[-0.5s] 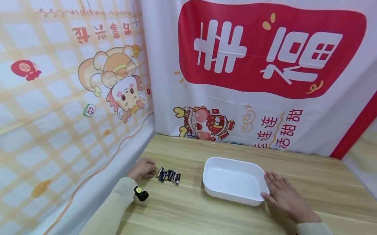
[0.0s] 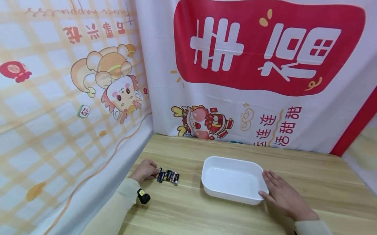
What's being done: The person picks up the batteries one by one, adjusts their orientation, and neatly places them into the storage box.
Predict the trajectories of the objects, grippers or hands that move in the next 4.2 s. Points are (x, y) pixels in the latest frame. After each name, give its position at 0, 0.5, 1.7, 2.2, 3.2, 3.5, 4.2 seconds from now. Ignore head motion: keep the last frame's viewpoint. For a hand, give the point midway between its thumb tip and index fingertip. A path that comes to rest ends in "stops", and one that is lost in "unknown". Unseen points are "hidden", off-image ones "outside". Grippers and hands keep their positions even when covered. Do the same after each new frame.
black and copper battery: (159, 172) (158, 171) (154, 171) (156, 169) (171, 161) (179, 163) (198, 159)
left hand: (156, 169) (155, 170) (152, 167) (154, 166) (169, 159) (177, 160) (196, 157)

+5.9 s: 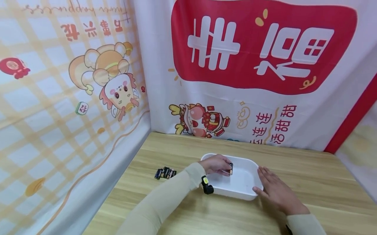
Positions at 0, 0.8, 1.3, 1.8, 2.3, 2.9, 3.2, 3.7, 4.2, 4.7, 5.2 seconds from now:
black and copper battery: (231, 168) (240, 176) (246, 179) (250, 182) stops
left hand: (230, 167) (238, 176) (244, 178) (247, 180) (247, 180) (244, 178) (239, 174) (227, 167) (209, 165) (195, 166) (175, 162)

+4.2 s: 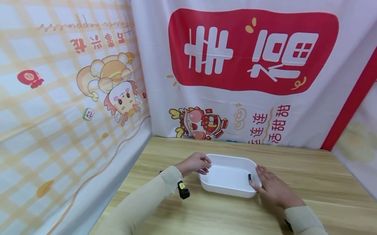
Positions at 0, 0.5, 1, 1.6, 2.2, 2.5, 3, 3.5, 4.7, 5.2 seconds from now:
dark blue battery: (160, 175) (160, 175) (160, 175) (160, 175) (160, 175) (160, 175) (160, 175) (159, 175) (162, 167) (175, 162)
left hand: (208, 164) (195, 165) (177, 162) (158, 167) (154, 171) (156, 172) (158, 173) (157, 173) (160, 165) (173, 160)

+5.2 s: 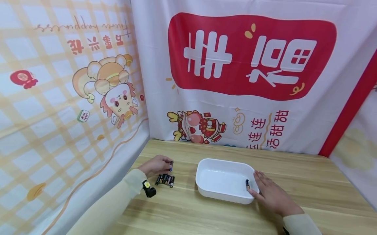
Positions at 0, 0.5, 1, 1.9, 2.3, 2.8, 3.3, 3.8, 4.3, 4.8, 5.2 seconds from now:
dark blue battery: (171, 166) (184, 165) (191, 163) (213, 164) (225, 167) (235, 172) (240, 174) (242, 178) (245, 184) stops
left hand: (169, 164) (182, 163) (190, 162) (211, 162) (222, 166) (233, 171) (239, 173) (240, 178) (241, 183) stops

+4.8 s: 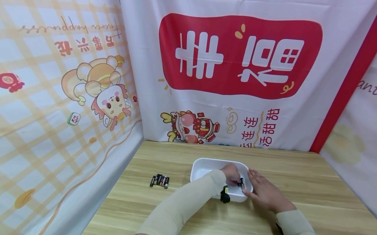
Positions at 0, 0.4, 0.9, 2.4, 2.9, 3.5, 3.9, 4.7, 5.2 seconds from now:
left hand: (235, 181) (234, 180) (225, 173) (182, 169) (167, 173) (151, 175) (149, 178) (149, 180) (150, 174)

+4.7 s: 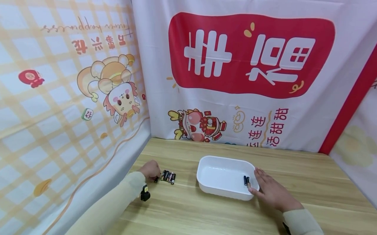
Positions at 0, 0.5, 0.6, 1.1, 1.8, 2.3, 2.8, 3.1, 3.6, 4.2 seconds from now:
black battery: (157, 177) (159, 173) (160, 172) (165, 166) (175, 161) (186, 157) (199, 157) (204, 160) (214, 163) (229, 167)
left hand: (157, 175) (158, 170) (159, 169) (164, 163) (175, 158) (185, 153) (198, 153) (203, 156) (214, 158) (229, 163)

